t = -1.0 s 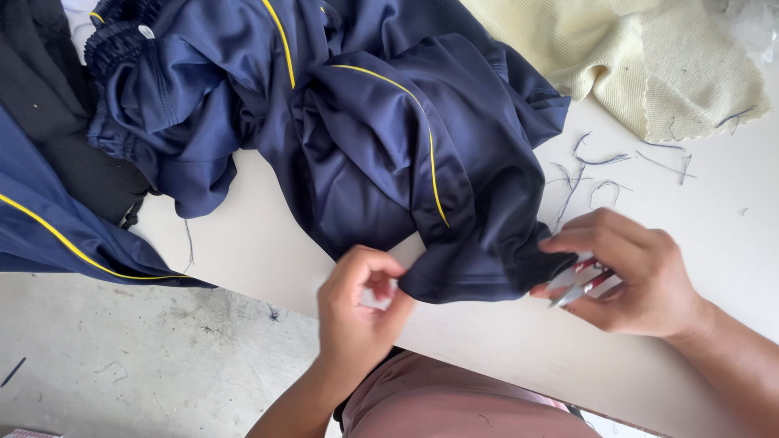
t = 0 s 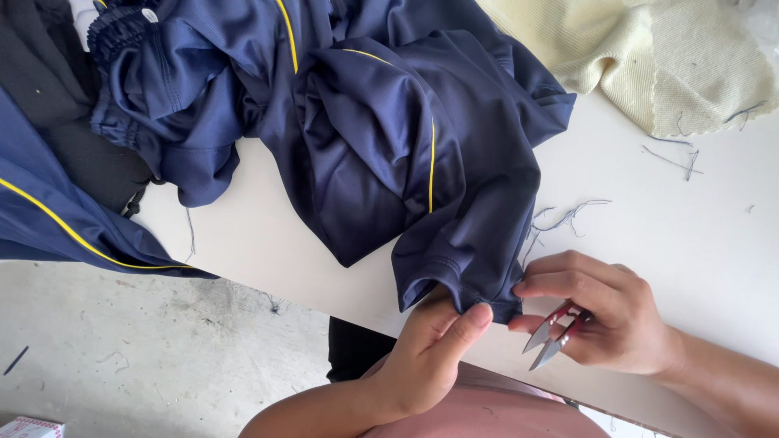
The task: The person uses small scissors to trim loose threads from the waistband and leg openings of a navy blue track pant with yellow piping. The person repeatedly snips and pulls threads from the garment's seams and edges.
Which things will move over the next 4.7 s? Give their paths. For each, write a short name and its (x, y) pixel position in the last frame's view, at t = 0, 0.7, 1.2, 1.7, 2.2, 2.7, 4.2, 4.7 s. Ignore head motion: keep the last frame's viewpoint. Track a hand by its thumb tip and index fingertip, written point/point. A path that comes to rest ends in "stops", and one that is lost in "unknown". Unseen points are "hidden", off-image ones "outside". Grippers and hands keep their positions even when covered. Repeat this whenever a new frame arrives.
navy track pants with yellow piping: (371, 140) (365, 146) (364, 145) (364, 144) (364, 145) (368, 146) (347, 127) (327, 90)
small red thread snips: (557, 331) (633, 260) (553, 297) (552, 296) (543, 307) (558, 302) (572, 285) (723, 165)
left hand: (483, 314)/(484, 337) (476, 300)/(487, 303) (481, 304)/(494, 306) (487, 308)/(499, 309) (496, 314)/(507, 328) (495, 312)/(508, 330) (365, 229)/(374, 212) (339, 205)/(343, 190)
right hand: (520, 324)/(527, 287) (601, 285)/(616, 228) (537, 322)/(554, 285) (538, 319)/(555, 287) (533, 331)/(554, 290) (543, 326)/(563, 288) (591, 230)/(559, 276) (742, 192)/(750, 118)

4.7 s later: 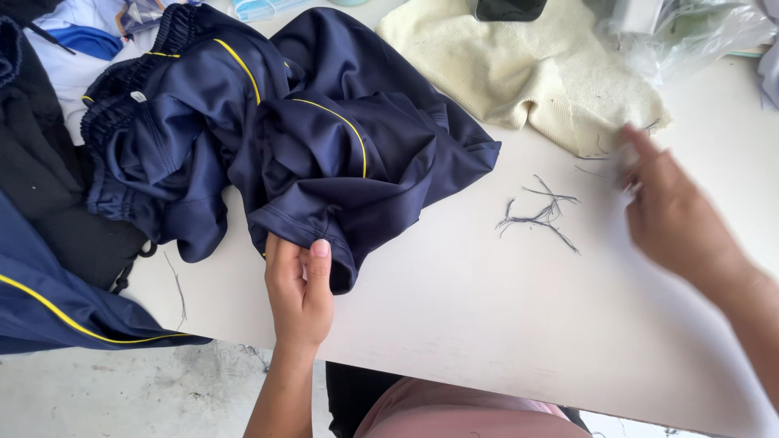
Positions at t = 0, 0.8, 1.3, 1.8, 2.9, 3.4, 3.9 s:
navy track pants with yellow piping: (304, 146) (309, 143) (306, 143) (307, 142) (305, 139) (310, 131) (305, 140)
small red thread snips: (628, 176) (661, 195) (631, 208) (598, 239) (704, 272) (674, 298) (776, 328)
bunch of dark thread clippings: (539, 217) (539, 217) (539, 217) (539, 217) (659, 238) (653, 263) hidden
left hand: (322, 241)/(324, 229) (344, 257)/(335, 238) (341, 258)/(335, 241) (338, 258)/(333, 243) (334, 260)/(332, 247) (336, 262)/(334, 253) (339, 271)/(339, 256)
right hand: (648, 196)/(636, 139) (671, 199)/(662, 195) (652, 210)/(642, 205) (622, 232)/(606, 223) (727, 266)/(673, 232) (694, 314)/(663, 257) outside/(775, 287)

